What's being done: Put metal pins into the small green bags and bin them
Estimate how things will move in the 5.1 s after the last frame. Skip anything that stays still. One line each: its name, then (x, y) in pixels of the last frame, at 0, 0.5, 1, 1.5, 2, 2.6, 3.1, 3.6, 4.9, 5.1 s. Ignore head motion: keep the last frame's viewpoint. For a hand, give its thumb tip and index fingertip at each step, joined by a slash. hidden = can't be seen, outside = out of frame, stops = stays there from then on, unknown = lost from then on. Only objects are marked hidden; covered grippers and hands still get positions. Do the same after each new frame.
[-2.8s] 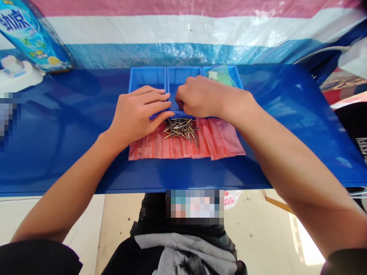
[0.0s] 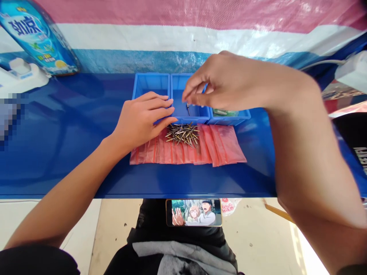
right hand: (196, 102)/(187, 106) (189, 96)/(185, 101) unknown

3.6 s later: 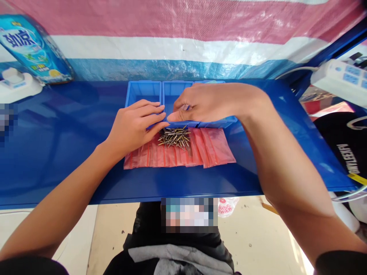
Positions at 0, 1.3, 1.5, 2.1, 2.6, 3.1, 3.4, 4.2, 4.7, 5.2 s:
left hand: (167, 125)/(166, 120) (167, 124)/(167, 120) (167, 124)/(167, 120) (168, 125)/(169, 122) (170, 125)/(169, 117) (169, 125)/(167, 106) (172, 126)/(168, 107) (166, 127)/(168, 120) stops

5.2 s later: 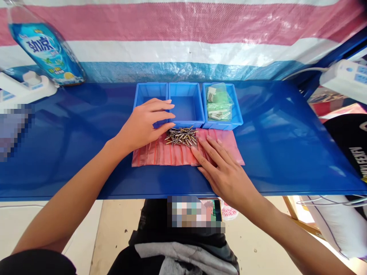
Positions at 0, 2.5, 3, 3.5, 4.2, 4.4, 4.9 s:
bunch of small green bags: (219, 102) (169, 137) (164, 138) (164, 138) (164, 138) (167, 137) (142, 143)
bunch of small green bags: (219, 108) hidden hidden (211, 105) (212, 101) (215, 94) (164, 142)
left hand: (174, 125)/(176, 120) (152, 157)/(174, 140) (180, 124)/(181, 119) (173, 123)/(177, 114) (166, 118)/(174, 108) (158, 147)/(168, 139) (160, 137)/(167, 114)

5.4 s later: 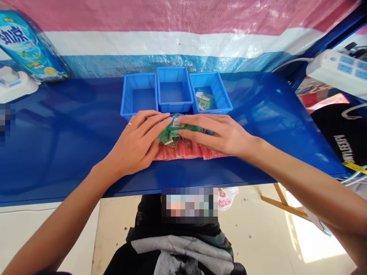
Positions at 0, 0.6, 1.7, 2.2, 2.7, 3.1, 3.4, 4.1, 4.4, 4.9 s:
bunch of small green bags: (165, 137) (155, 132) stops
few green bags of pins: (204, 100) (204, 100) (204, 100) (204, 100) (205, 103) (206, 97) (209, 89) (173, 96) (183, 90) (174, 145)
left hand: (157, 139)/(176, 120) (164, 146)/(180, 127) (189, 158)/(203, 152) (193, 160)/(203, 149) (163, 91)/(169, 91) (150, 104)/(153, 105) (155, 106)/(156, 105) (159, 113)/(164, 107) (166, 115)/(168, 96) (166, 116)/(166, 113)
right hand: (192, 135)/(179, 135) (202, 132)/(188, 134) (209, 157)/(204, 139) (218, 104)/(206, 102) (203, 108)/(198, 100) (200, 111)/(197, 101) (210, 106)/(202, 93) (174, 95)/(167, 83) (183, 88)/(174, 68) (186, 117)/(176, 105)

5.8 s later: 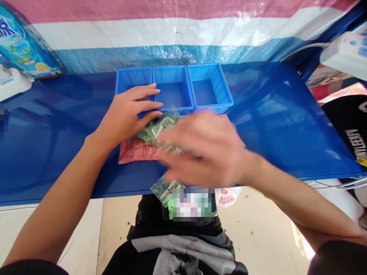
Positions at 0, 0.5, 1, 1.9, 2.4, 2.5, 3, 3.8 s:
few green bags of pins: (166, 186) (172, 165) (171, 151) (171, 151) (171, 151) (171, 151) (171, 151) (163, 160)
left hand: (162, 115)/(163, 108) (160, 113)/(162, 112) (157, 111)/(164, 104) (159, 111)/(164, 110) (149, 98)/(151, 101) (150, 100)/(149, 105) (152, 102)/(149, 106) (153, 105)/(150, 108)
right hand: (176, 140)/(174, 131) (166, 176)/(161, 173) (199, 122)/(181, 114) (188, 111)/(184, 105) (206, 96)/(198, 103) (205, 99)/(197, 105) (201, 108)/(196, 111) (169, 167)/(152, 161)

